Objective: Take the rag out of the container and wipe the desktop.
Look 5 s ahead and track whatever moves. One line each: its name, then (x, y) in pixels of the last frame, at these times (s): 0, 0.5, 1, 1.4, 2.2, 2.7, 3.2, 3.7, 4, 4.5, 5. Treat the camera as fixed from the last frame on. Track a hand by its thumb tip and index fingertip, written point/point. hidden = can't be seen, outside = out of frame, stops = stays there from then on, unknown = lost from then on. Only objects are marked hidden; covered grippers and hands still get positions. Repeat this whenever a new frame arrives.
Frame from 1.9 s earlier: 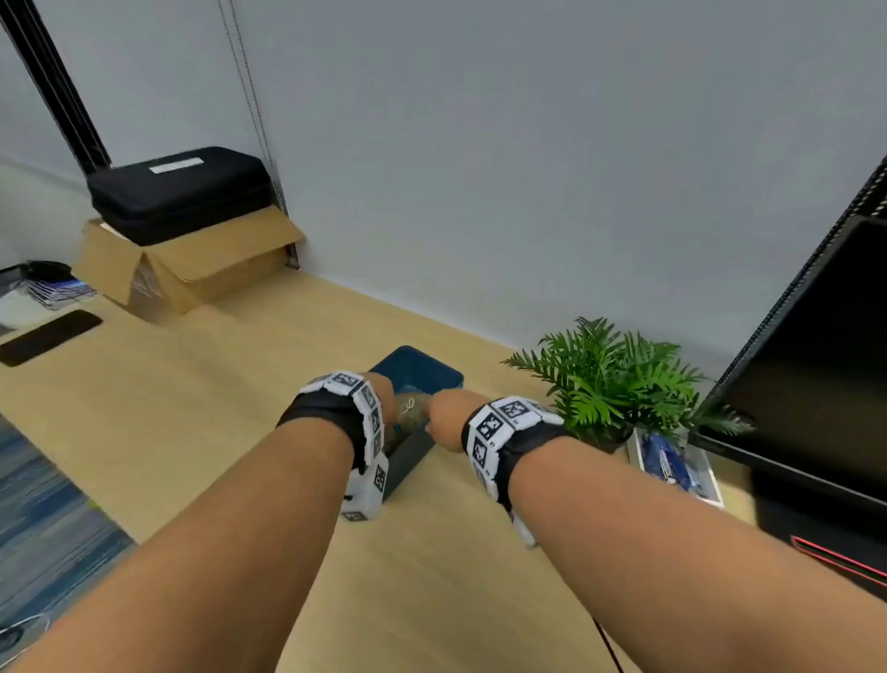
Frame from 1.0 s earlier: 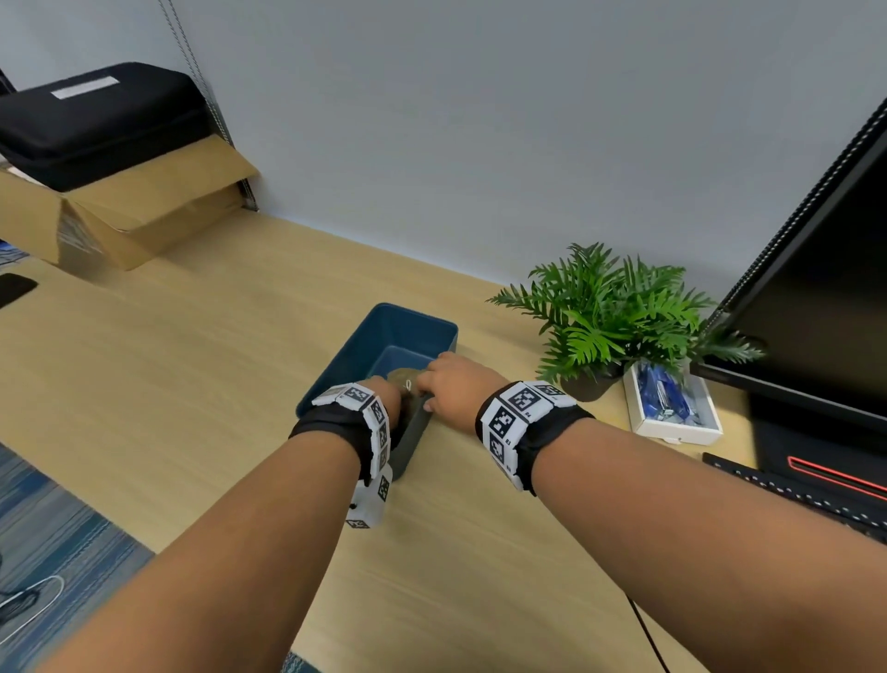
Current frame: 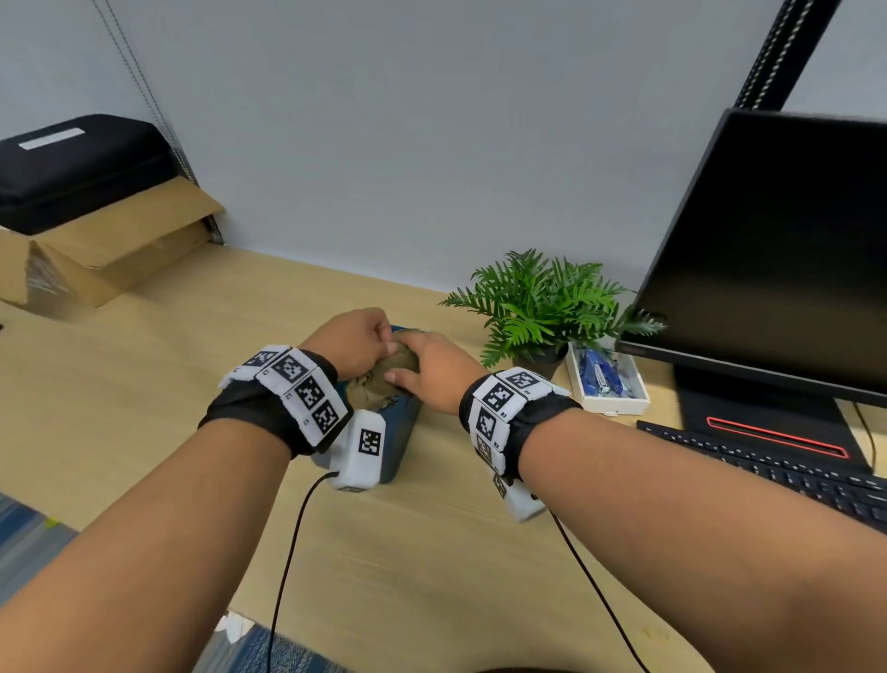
olive-brown rag: (385, 377) (465, 440) (491, 502) (493, 488) (465, 474) (432, 481) (485, 471) (499, 486) (523, 519) stops
dark blue plastic container: (395, 416) (395, 416) (395, 416) (366, 403) (306, 369) (302, 375) stops
left hand: (395, 341)/(389, 343) (475, 405)/(473, 400) (432, 404)/(439, 380) (384, 431)/(396, 378) (330, 408)/(340, 355) (403, 444)/(421, 415) (428, 497)/(413, 431) (428, 497)/(410, 436) (432, 493)/(413, 436) (505, 393)/(501, 349) (508, 380)/(510, 349)
right hand: (381, 376)/(393, 342) (462, 439)/(480, 412) (490, 517)/(493, 468) (486, 539)/(472, 484) (450, 538)/(458, 496) (431, 517)/(421, 495) (503, 513)/(495, 480) (519, 513)/(501, 497) (509, 524)/(502, 496) (521, 428)/(533, 401) (528, 378)/(562, 358)

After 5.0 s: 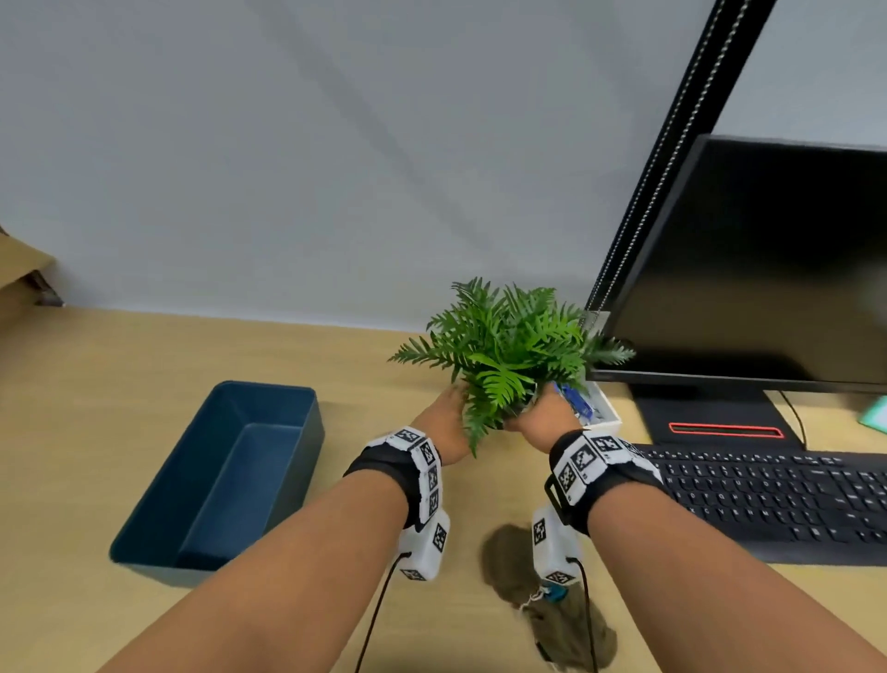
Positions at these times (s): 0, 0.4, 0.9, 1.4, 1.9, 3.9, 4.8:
potted green fern: (510, 350) (488, 361) (491, 374) (519, 383) (500, 394) (360, 377) (293, 334)
left hand: (484, 434)/(475, 393) (454, 428)/(452, 421) (495, 449)/(481, 427) (541, 467)/(499, 423) (518, 476)/(489, 440) (338, 459)/(330, 440) (281, 457)/(295, 454)
right hand: (504, 427)/(532, 394) (491, 418)/(508, 401) (498, 440)/(515, 435) (561, 411)/(516, 418) (528, 474)/(522, 479) (343, 455)/(373, 414) (286, 391)/(301, 378)

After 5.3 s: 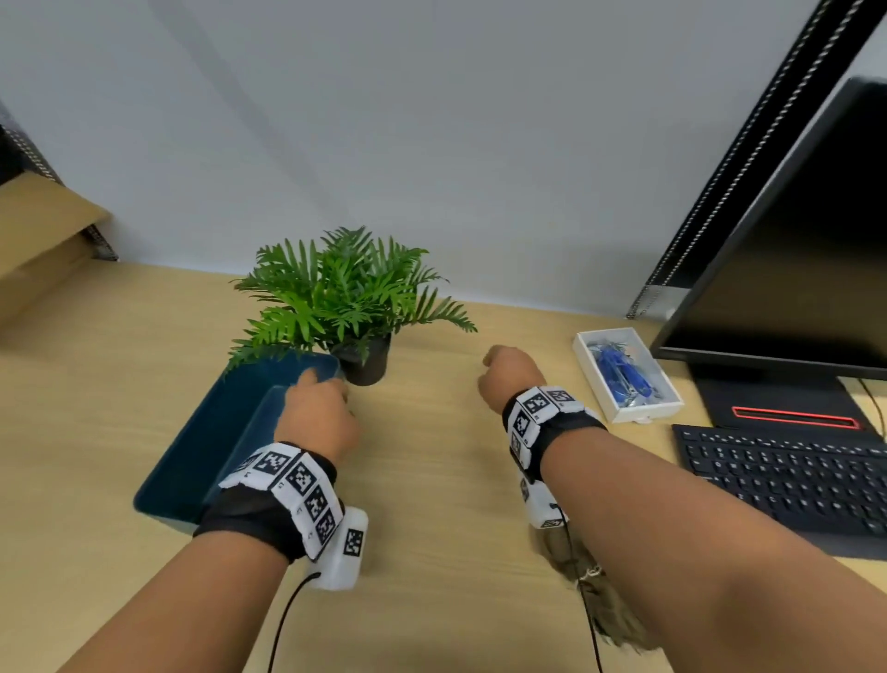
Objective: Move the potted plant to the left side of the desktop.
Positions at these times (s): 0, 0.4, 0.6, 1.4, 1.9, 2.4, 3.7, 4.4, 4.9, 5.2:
olive-brown rag: (593, 583) (593, 583) (593, 583) (593, 583) (593, 583) (593, 583) (593, 583) (593, 583) (580, 564) (598, 575)
white pencil case with blue pens: (626, 375) (621, 366) (618, 377) (574, 423) (590, 420) (524, 443) (433, 357) (419, 345) stops
left hand: (333, 408)/(346, 401) (411, 414)/(411, 406) (463, 435)/(462, 423) (543, 413)/(535, 410) (552, 409)/(545, 400) (483, 428)/(478, 418) (402, 514)/(421, 429) (401, 524)/(418, 429) (406, 527)/(415, 441) (485, 501)/(469, 457)
right hand: (492, 376)/(491, 361) (633, 406)/(630, 390) (640, 414)/(631, 402) (670, 434)/(672, 417) (687, 408)/(617, 441) (611, 416)/(640, 453) (453, 360)/(462, 353) (461, 388)/(475, 392) (555, 542)/(575, 511) (587, 538)/(604, 496)

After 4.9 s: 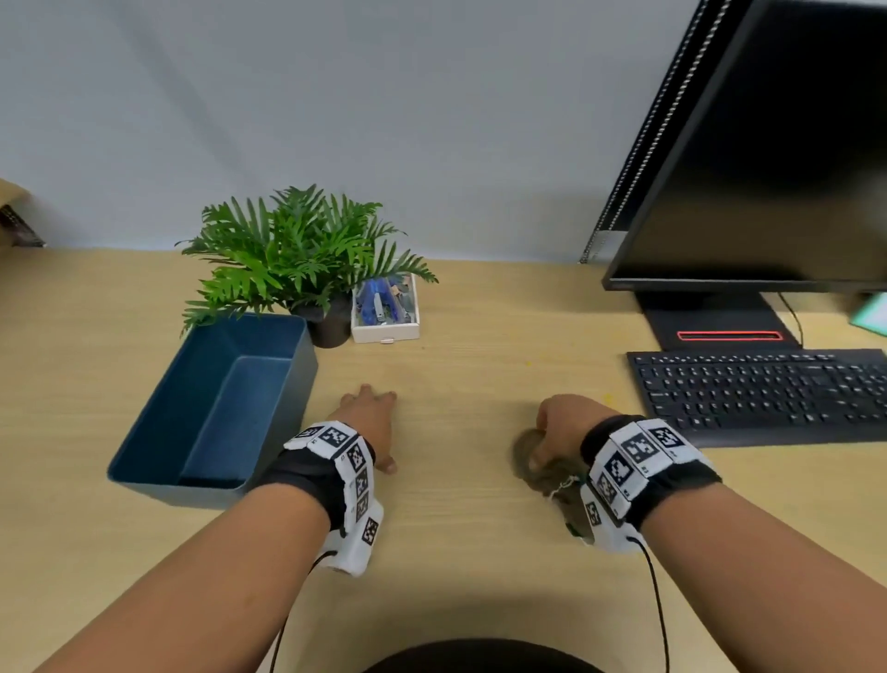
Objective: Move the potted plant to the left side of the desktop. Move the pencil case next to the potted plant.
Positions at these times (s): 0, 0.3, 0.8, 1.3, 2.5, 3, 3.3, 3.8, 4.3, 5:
olive-brown rag: (554, 479) (569, 482) (615, 462) stops
black keyboard: (766, 395) (766, 395) (766, 395) (702, 395) (700, 384) (707, 399) (706, 390) (706, 357) (715, 354) (704, 351)
left hand: (391, 471)/(391, 394) (463, 437)/(445, 401) (612, 414)/(603, 393) (679, 413)/(668, 416) (633, 377)/(658, 385) (659, 391)/(674, 395) (678, 377)/(663, 388) (678, 367)/(673, 343) (668, 360)/(658, 346) (650, 331)/(642, 328)
right hand: (531, 463)/(546, 436) (559, 455)/(571, 419) (692, 457)/(692, 436) (863, 442)/(864, 427) outside outside outside outside outside outside

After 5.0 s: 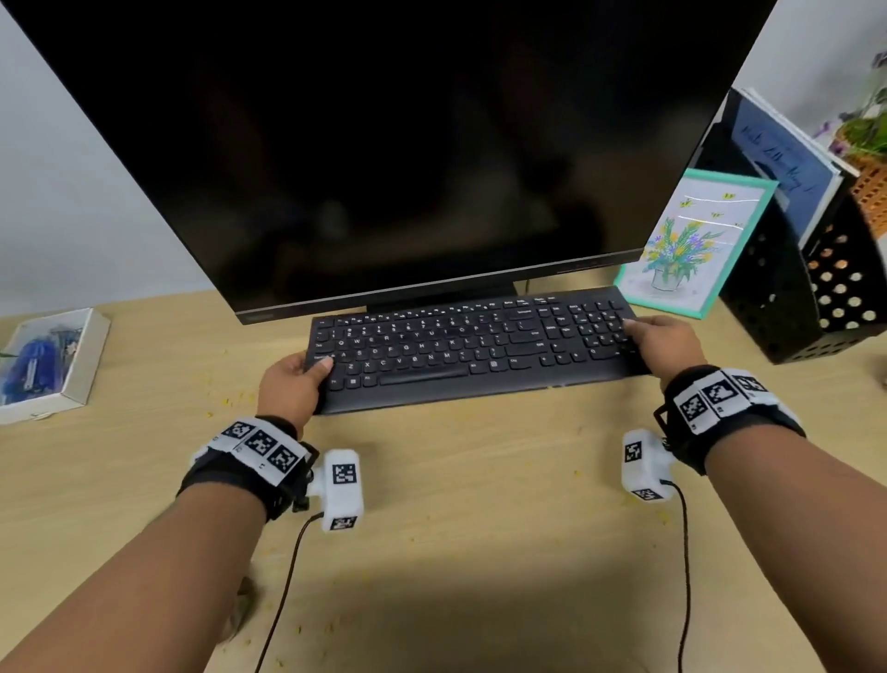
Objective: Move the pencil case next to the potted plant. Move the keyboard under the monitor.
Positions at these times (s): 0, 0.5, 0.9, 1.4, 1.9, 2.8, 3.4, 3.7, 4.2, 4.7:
black keyboard: (474, 348) (451, 340) (444, 342) (452, 336) (452, 335) (451, 338) (451, 330) stops
teal photo frame with flower picture: (693, 243) (693, 243) (693, 243) (693, 243) (693, 243) (693, 243) (688, 245) (678, 248) (678, 261) (696, 269)
left hand: (327, 358)/(331, 353) (323, 347)/(317, 344) (324, 348)/(305, 344) (356, 350)/(331, 331) (358, 368)/(348, 341) (420, 368)/(439, 355) (456, 384)/(452, 372) (431, 381)/(449, 359) (433, 390)/(453, 365) (452, 405)/(458, 369)
right hand: (622, 323)/(620, 324) (553, 345)/(577, 296) (532, 350)/(556, 293) (574, 354)/(554, 308) (598, 347)/(590, 315) (520, 354)/(529, 364) (706, 275)/(760, 276) (697, 269)/(711, 273) (686, 307)/(695, 299) (691, 337)/(700, 331)

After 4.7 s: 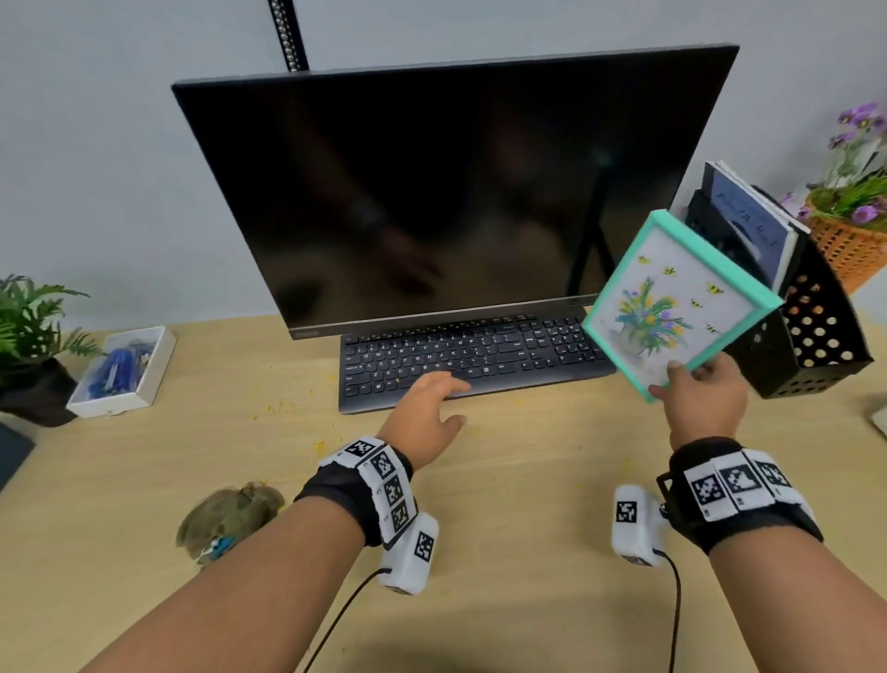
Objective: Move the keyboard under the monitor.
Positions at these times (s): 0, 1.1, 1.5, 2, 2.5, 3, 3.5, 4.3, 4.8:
teal photo frame with flower picture: (675, 305) (152, 413) (14, 416) (46, 439) (104, 442) (71, 429) stops
left hand: (463, 413)/(470, 383) (57, 455)/(69, 432) outside outside outside/(6, 459) outside (17, 495)/(0, 492) outside (158, 438)/(170, 440)
right hand: (672, 363)/(681, 358) (140, 418)/(142, 398) outside (5, 438)/(8, 409) (59, 439)/(71, 414) (84, 442)/(108, 415) (175, 469)/(180, 462) (238, 489)/(224, 481) (265, 465)/(265, 466)

